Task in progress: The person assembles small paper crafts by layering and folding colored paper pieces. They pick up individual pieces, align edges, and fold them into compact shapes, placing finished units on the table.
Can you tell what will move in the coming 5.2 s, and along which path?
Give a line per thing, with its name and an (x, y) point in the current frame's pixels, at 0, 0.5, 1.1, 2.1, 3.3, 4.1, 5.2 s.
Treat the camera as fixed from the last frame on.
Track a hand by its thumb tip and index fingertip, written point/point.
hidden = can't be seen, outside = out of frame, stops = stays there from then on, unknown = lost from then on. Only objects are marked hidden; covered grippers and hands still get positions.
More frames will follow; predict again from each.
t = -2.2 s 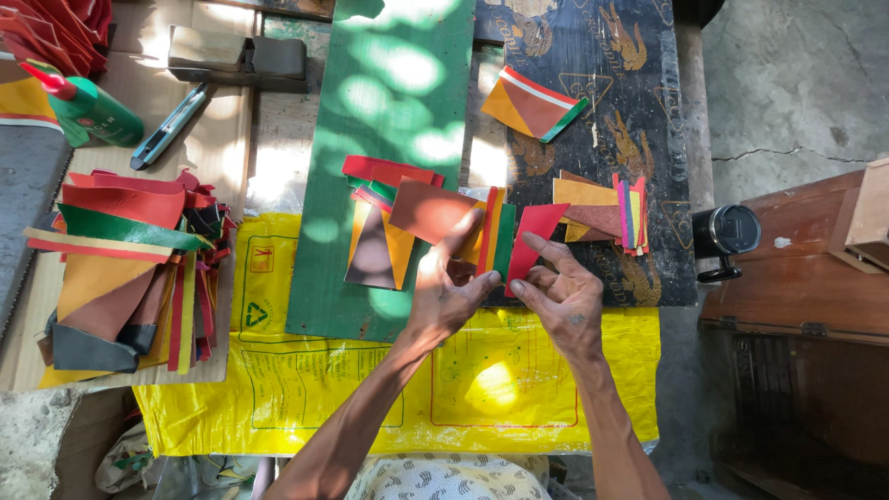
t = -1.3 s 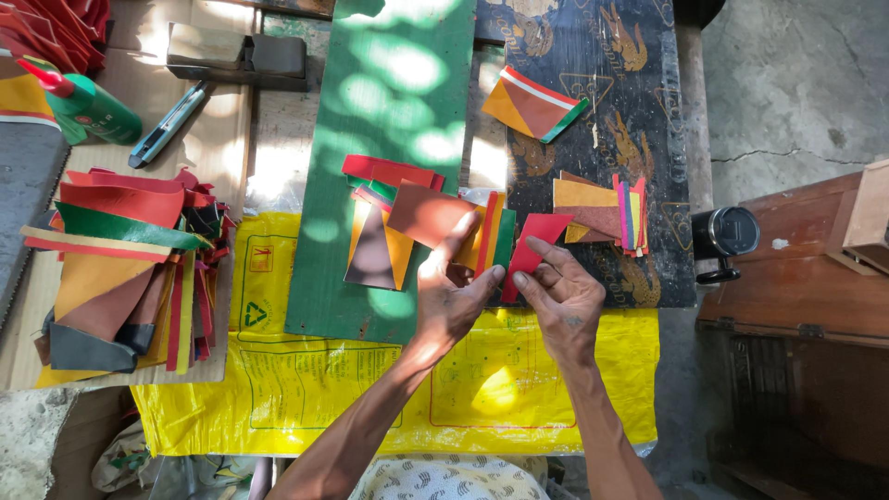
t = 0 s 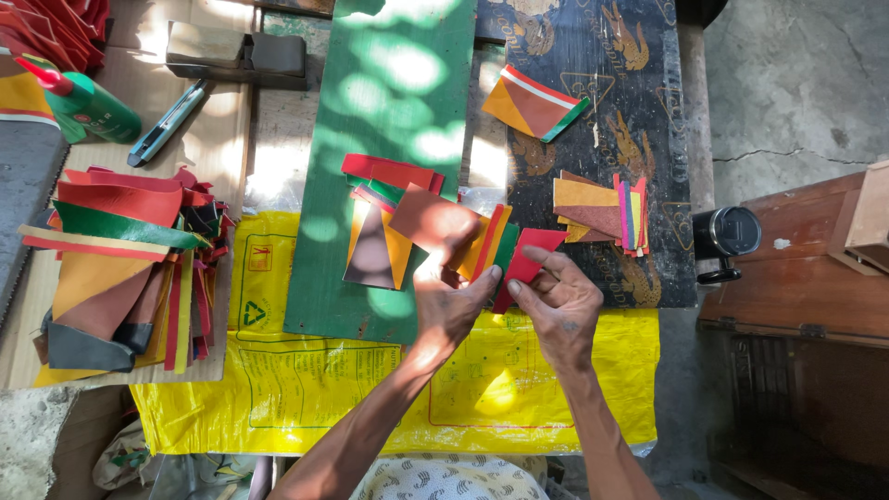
brown and yellow paper piece with orange, green and red bands: (472, 239) (469, 245) (472, 250) (474, 252) (473, 254) (479, 255) (485, 255)
left hand: (498, 269)/(476, 227) (499, 270)/(482, 233) (501, 269)/(483, 238) (503, 266)/(486, 245) (502, 261)/(488, 251) stops
right hand: (516, 287)/(526, 251) (514, 283)/(524, 250) (517, 278)/(527, 252) (522, 277)/(531, 254) (525, 270)/(550, 252) (529, 271)/(551, 252) (520, 276)/(535, 246)

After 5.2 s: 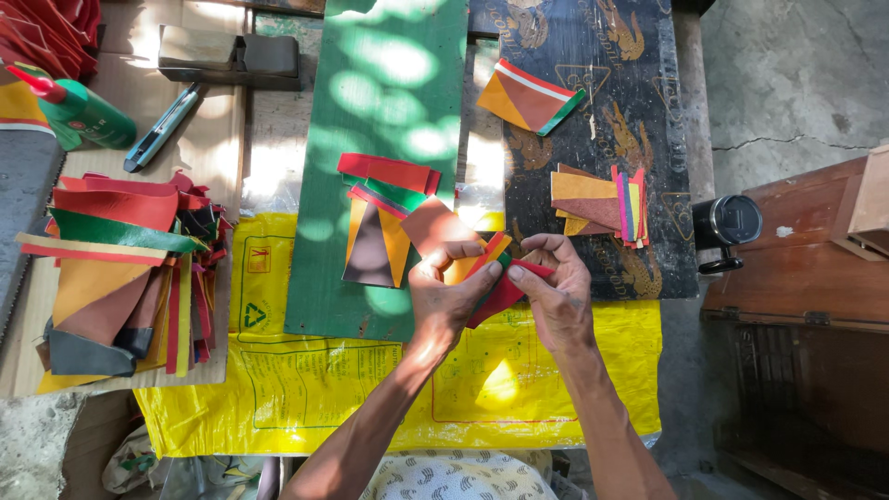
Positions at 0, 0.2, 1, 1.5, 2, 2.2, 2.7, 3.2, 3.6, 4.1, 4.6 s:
brown and yellow paper piece with orange, green and red bands: (474, 253) (473, 252) (456, 234) (445, 237) (438, 275) (407, 223) (382, 221) (394, 225) stops
yellow and brown paper piece with magenta, green and red bands: (594, 201) (594, 201) (594, 201) (594, 201) (594, 201) (594, 201) (594, 201) (594, 201) (594, 201) (622, 192) (629, 218)
left hand: (496, 267)/(481, 252) (499, 265)/(484, 248) (485, 277)/(472, 240) (483, 282)/(461, 235) (378, 298)/(373, 273) (371, 278)/(370, 265) (370, 267)/(364, 251) (450, 265)/(452, 242) (624, 242)/(656, 194) (620, 228)/(639, 196) (643, 204)/(637, 209)
right hand: (514, 271)/(528, 241) (512, 264)/(526, 235) (504, 276)/(498, 277) (496, 280)/(496, 292) (513, 282)/(508, 282) (487, 197)/(487, 186) (490, 321)/(491, 300) (566, 323)/(564, 334) (675, 255)/(687, 232) (671, 245)/(683, 216) (657, 238)/(658, 216)

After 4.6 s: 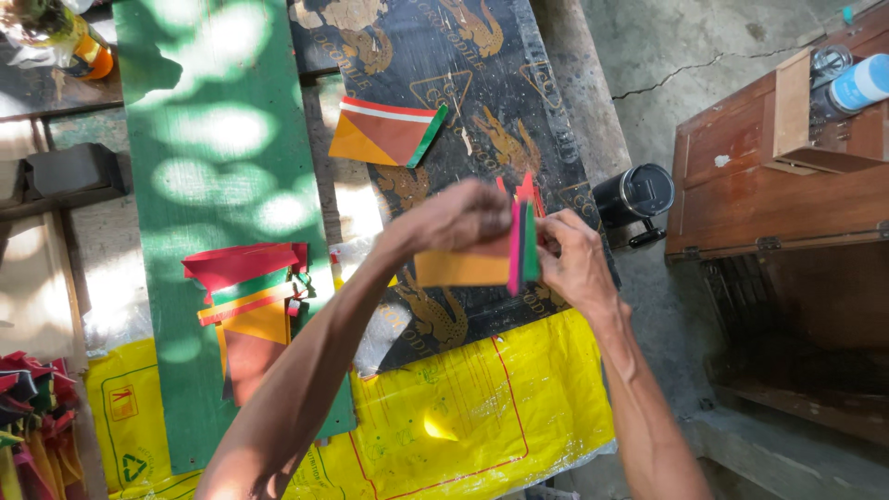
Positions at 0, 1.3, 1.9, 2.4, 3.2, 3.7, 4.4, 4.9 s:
yellow and brown paper piece with magenta, green and red bands: (479, 256) (391, 298) (348, 316) stops
left hand: (507, 220)/(507, 223) (404, 348)/(410, 312) (382, 354)/(353, 309) (386, 359)/(355, 305) (394, 356)/(359, 305) (396, 353)/(361, 305) stops
right hand: (536, 245)/(531, 223) (452, 313)/(448, 300) (414, 343)/(419, 303) stops

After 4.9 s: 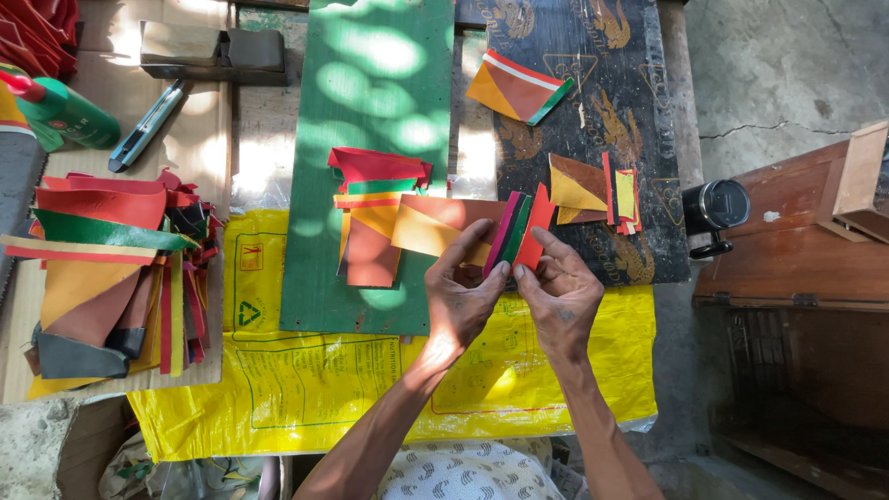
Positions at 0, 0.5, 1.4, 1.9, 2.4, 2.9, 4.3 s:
yellow and brown paper piece with magenta, green and red bands: (469, 231) (470, 234) (469, 240) (468, 239) (466, 241) (471, 249) (445, 284)
left hand: (505, 268)/(484, 222) (504, 266)/(484, 228) (502, 266)/(485, 236) (503, 265)/(487, 237) (501, 266)/(487, 238) (492, 279)/(484, 245) (481, 277)/(505, 236)
right hand: (520, 269)/(537, 229) (518, 271)/(533, 233) (517, 273)/(530, 242) (516, 273)/(530, 243) (514, 273)/(526, 243) (513, 272)/(530, 244) (498, 286)/(504, 254)

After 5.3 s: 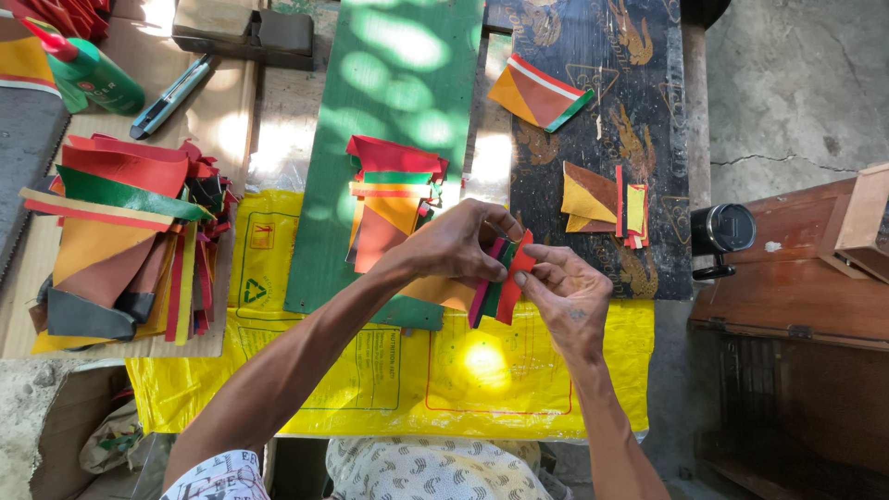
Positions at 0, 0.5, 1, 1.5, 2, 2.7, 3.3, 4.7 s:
yellow and brown paper piece with magenta, green and red bands: (465, 282) (460, 284) (460, 286) (461, 288) (459, 292) (465, 298) (475, 296) (403, 193)
left hand: (505, 278)/(519, 247) (498, 271)/(510, 241) (501, 269)/(511, 243) (503, 269)/(512, 238) (502, 272)/(509, 240) (511, 267)/(514, 244) (498, 250)/(491, 228) (349, 193)/(346, 172)
right hand: (519, 276)/(527, 248) (514, 277)/(523, 252) (521, 272)/(528, 252) (524, 276)/(531, 255) (515, 278)/(527, 257) (519, 263)/(528, 249) (507, 256)/(510, 265) (440, 241)/(437, 209)

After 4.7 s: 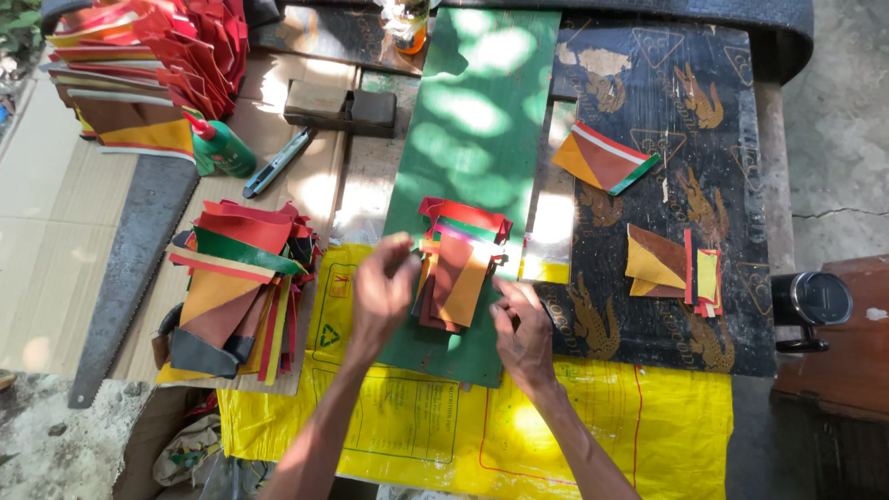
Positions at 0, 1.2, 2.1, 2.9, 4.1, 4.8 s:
yellow and brown paper piece with dark red, green and red bands: (664, 264) (664, 264) (691, 284) (656, 337) (567, 313) (544, 311)
left hand: (414, 257)/(412, 237) (616, 318)/(629, 285) (710, 272)/(714, 276) (672, 339)/(694, 334) (578, 347)/(572, 315) (562, 342)/(547, 301)
right hand: (495, 304)/(494, 273) (722, 385)/(720, 372) (737, 325)/(749, 299) (726, 312)/(726, 296) (617, 347)/(617, 335) (597, 345)/(594, 333)

